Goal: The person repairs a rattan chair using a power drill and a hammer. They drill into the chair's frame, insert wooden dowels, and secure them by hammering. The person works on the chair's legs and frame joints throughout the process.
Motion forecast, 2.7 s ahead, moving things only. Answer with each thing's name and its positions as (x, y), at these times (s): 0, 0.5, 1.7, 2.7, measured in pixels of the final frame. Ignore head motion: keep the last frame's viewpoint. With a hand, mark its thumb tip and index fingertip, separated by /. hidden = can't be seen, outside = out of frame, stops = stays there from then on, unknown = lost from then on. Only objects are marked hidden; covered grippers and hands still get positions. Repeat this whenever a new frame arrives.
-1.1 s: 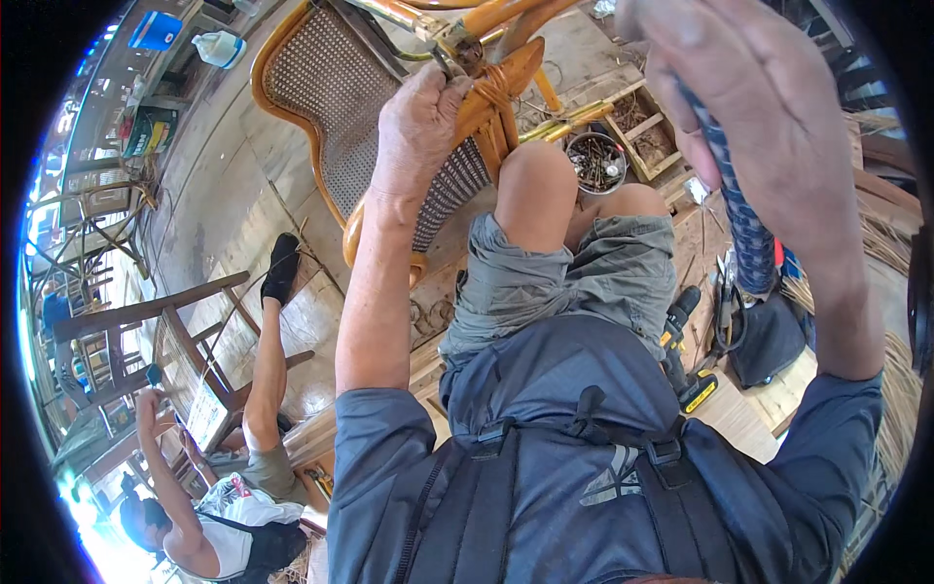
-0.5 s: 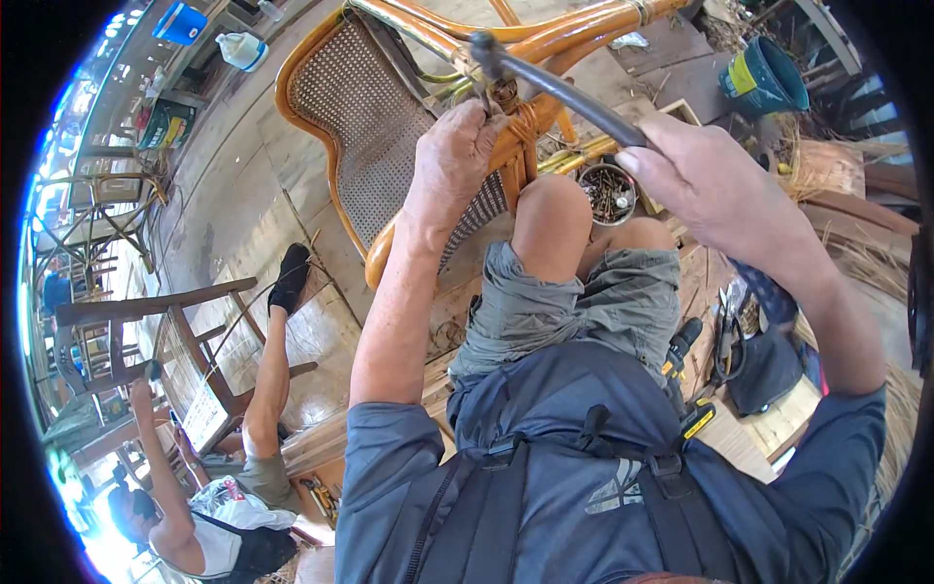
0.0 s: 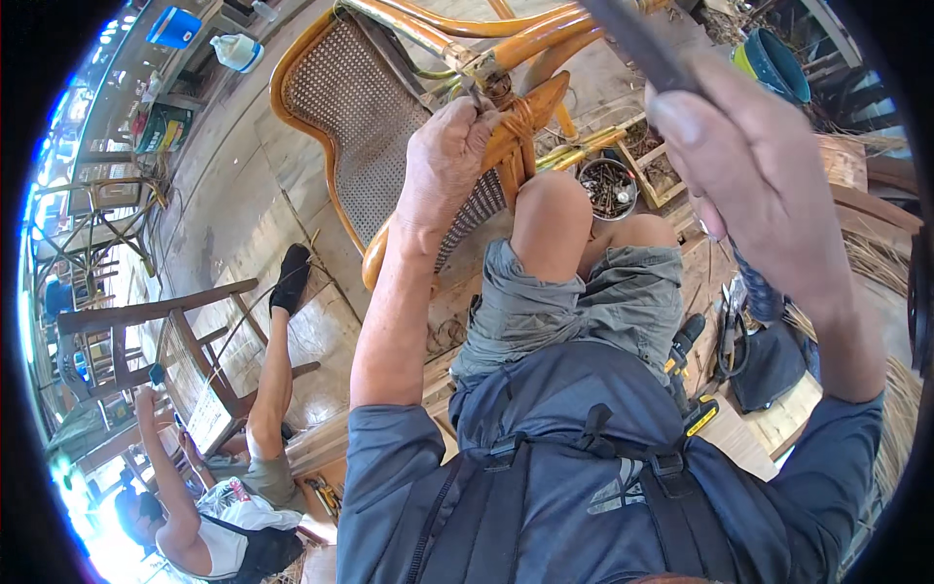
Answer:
ball-peen hammer with blue wrapped grip: (671, 79) (627, 120) (697, 166) (605, 131)
small metal punch: (476, 95) (480, 96) (421, 108) (483, 98)
left hand: (498, 120)/(483, 123) (498, 121)/(482, 126) (464, 104)/(473, 109) (510, 105)/(487, 117)
right hand: (650, 112)/(655, 118) (633, 125)/(658, 135) (693, 190)/(690, 202) (624, 140)/(630, 142)

